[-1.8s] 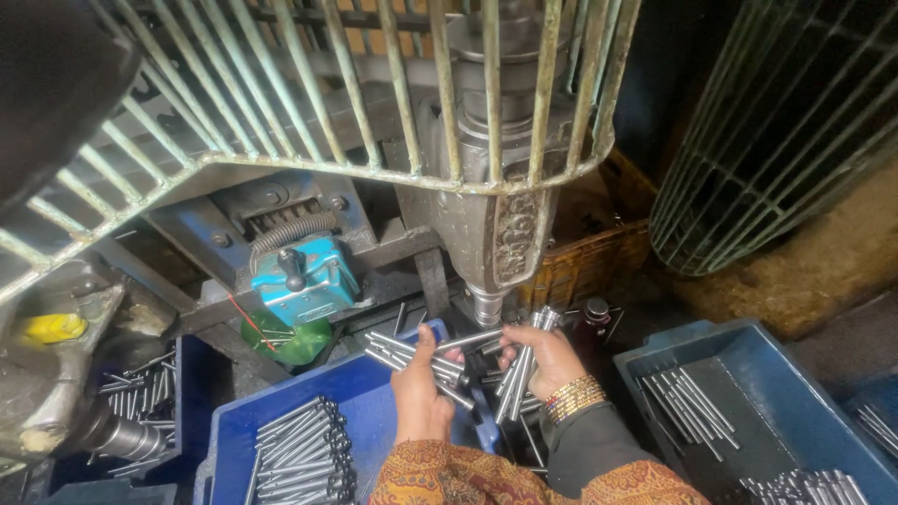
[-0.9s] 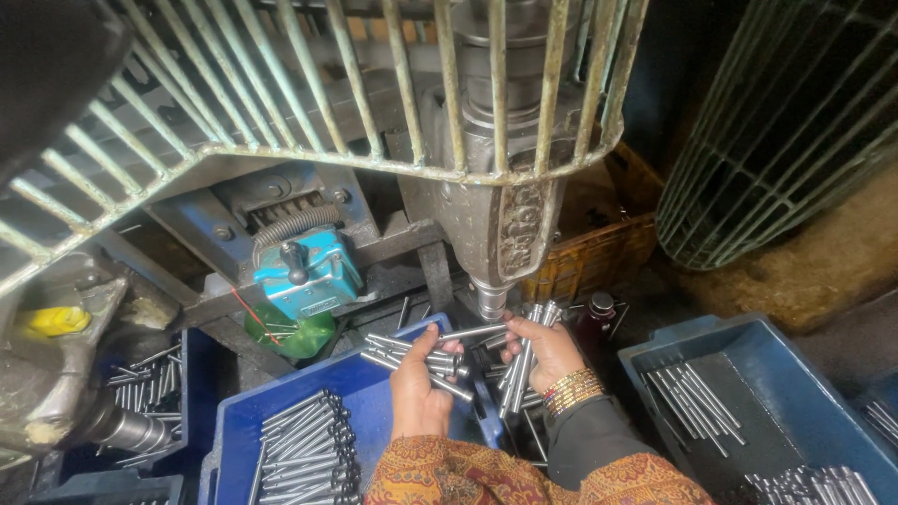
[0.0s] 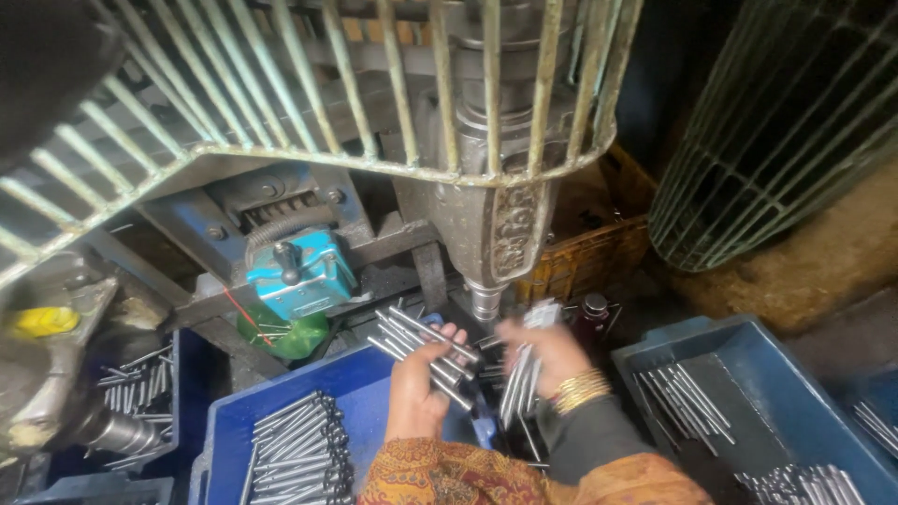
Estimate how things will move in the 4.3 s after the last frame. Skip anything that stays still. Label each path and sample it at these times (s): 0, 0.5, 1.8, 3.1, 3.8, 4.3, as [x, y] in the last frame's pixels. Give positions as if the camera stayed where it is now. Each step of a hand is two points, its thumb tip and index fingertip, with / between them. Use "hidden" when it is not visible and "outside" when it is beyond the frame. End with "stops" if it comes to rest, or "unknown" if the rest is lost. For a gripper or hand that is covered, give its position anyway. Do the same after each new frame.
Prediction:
bunch of steel rods: [422, 355] [402, 360] [402, 358] [403, 360] [411, 357] [404, 363]
bunch of steel rods: [526, 362] [518, 359] [519, 357] [517, 356] [530, 342] [518, 364]
left hand: [448, 343]/[440, 325] [428, 336]/[420, 329] [430, 336]/[421, 326] [427, 336]/[416, 321] [426, 330]/[395, 314] [423, 330]/[414, 314]
right hand: [497, 329]/[507, 331] [493, 329]/[499, 329] [498, 332]/[501, 333] [500, 326]/[507, 328] [541, 305]/[551, 313] [499, 331]/[506, 333]

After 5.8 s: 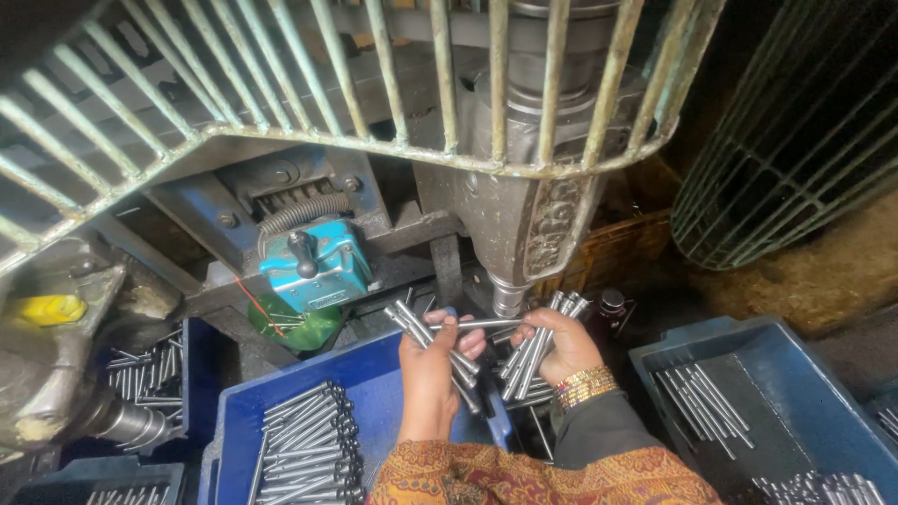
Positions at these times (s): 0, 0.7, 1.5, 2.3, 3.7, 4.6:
left hand: [456, 320]/[447, 319] [454, 323]/[437, 304] [448, 321]/[445, 320] [441, 316]/[445, 327] [462, 320]/[459, 324] [454, 328]/[456, 325]
right hand: [525, 318]/[540, 319] [507, 328]/[517, 325] [523, 314]/[528, 313] [524, 310]/[527, 307] [519, 319]/[529, 313] [520, 321]/[527, 312]

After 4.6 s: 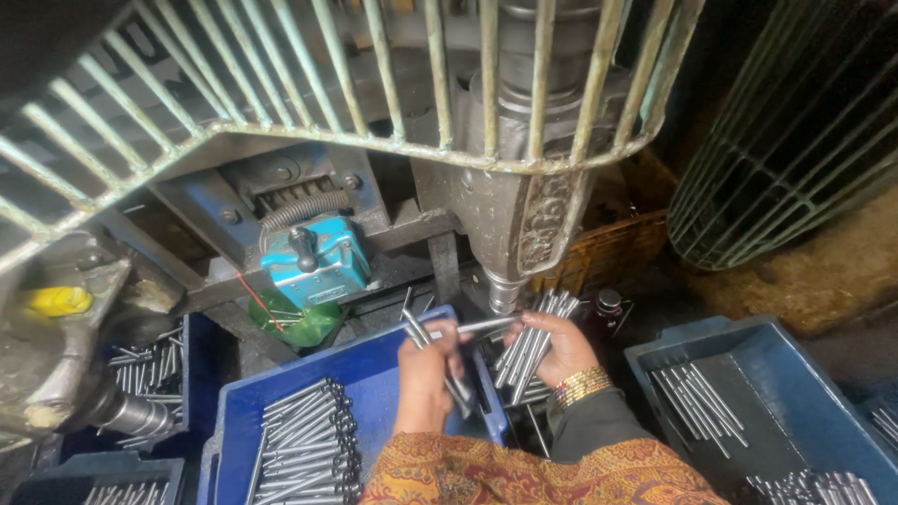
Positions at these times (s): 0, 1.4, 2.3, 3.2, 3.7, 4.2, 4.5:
bunch of steel rods: [436, 358] [447, 362] [445, 362] [465, 327] [464, 326] [465, 325] [472, 338]
left hand: [450, 327]/[452, 324] [449, 306]/[455, 330] [441, 307]/[457, 330] [471, 327]/[459, 318] [463, 325]/[454, 315] [463, 323]/[455, 315] [479, 344]/[476, 337]

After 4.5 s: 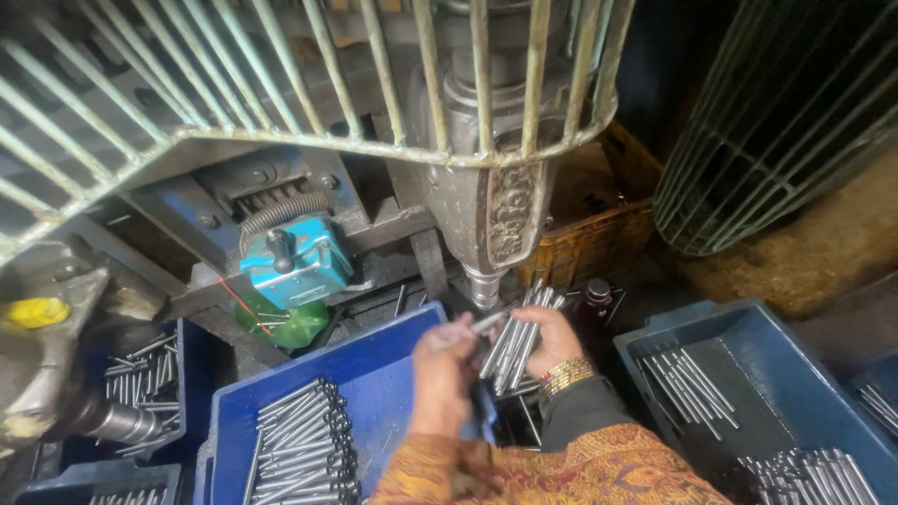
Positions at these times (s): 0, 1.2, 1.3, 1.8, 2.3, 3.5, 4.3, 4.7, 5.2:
bunch of steel rods: [519, 338] [727, 454] hidden hidden hidden hidden hidden hidden hidden
bunch of steel rods: hidden hidden hidden hidden [292, 461] [303, 463] [279, 477] [387, 401] [434, 359]
left hand: [471, 337]/[467, 330] [558, 438]/[567, 356] [532, 453]/[505, 366] [284, 477]/[220, 462] outside unknown
right hand: [514, 314]/[515, 313] [703, 438]/[707, 414] [680, 425]/[691, 396] [663, 356]/[679, 349] outside/[273, 423] [319, 474]/[319, 450] outside/[262, 477] [440, 369]/[415, 380] [509, 325]/[499, 332]

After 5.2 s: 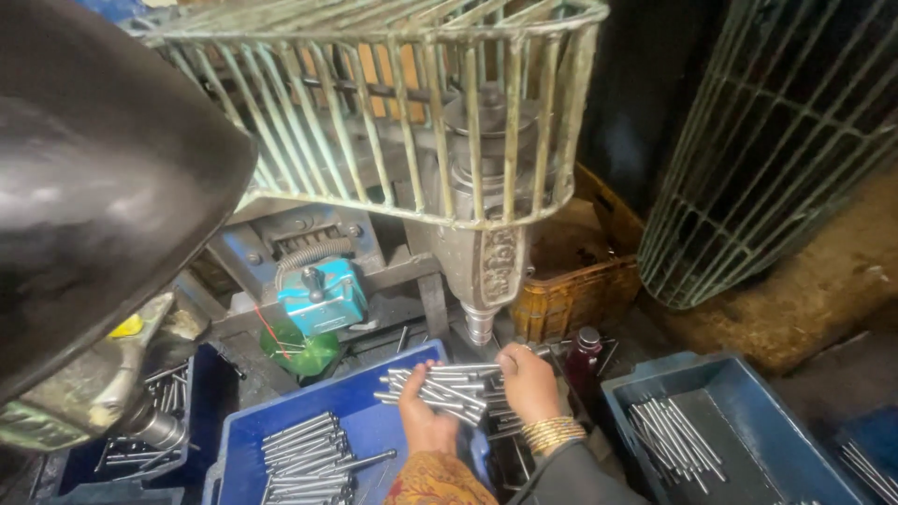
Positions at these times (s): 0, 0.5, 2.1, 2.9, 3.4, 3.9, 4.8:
right hand: [507, 361]/[498, 368] [496, 350]/[495, 361] [507, 402]/[500, 390] [505, 351]/[504, 353] [503, 351]/[508, 361] [486, 362]/[495, 362] [499, 349]/[513, 361]

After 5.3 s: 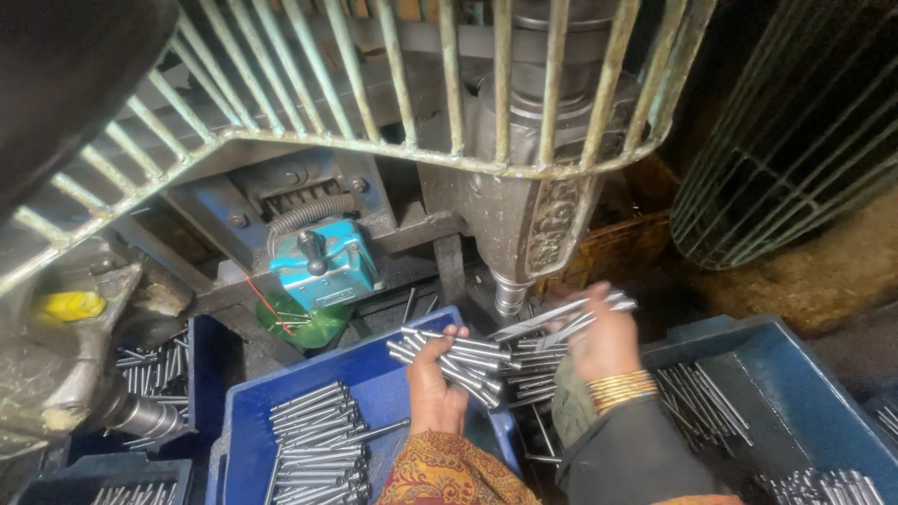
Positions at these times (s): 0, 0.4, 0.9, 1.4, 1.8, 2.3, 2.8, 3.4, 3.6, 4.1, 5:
bunch of steel rods: [571, 318] [551, 353] [548, 352] [545, 352] [541, 360] [551, 352] [553, 350] [548, 376] [548, 351] stops
left hand: [455, 336]/[446, 329] [450, 328]/[441, 321] [443, 330]/[434, 323] [445, 331]/[439, 324] [459, 336]/[451, 324] [457, 323]/[450, 326] [457, 322]/[450, 327] [449, 327]/[432, 313] [447, 323]/[435, 314] [441, 323]/[431, 323] [457, 327]/[445, 317]
right hand: [569, 297]/[562, 302] [524, 325]/[531, 338] [521, 318]/[524, 326] [523, 323]/[527, 325] [503, 357]/[507, 342] [525, 316]/[531, 324] [527, 310]/[536, 319] [525, 325]/[536, 339] [514, 327]/[529, 325] [517, 322]/[526, 322] [513, 333]/[519, 330]

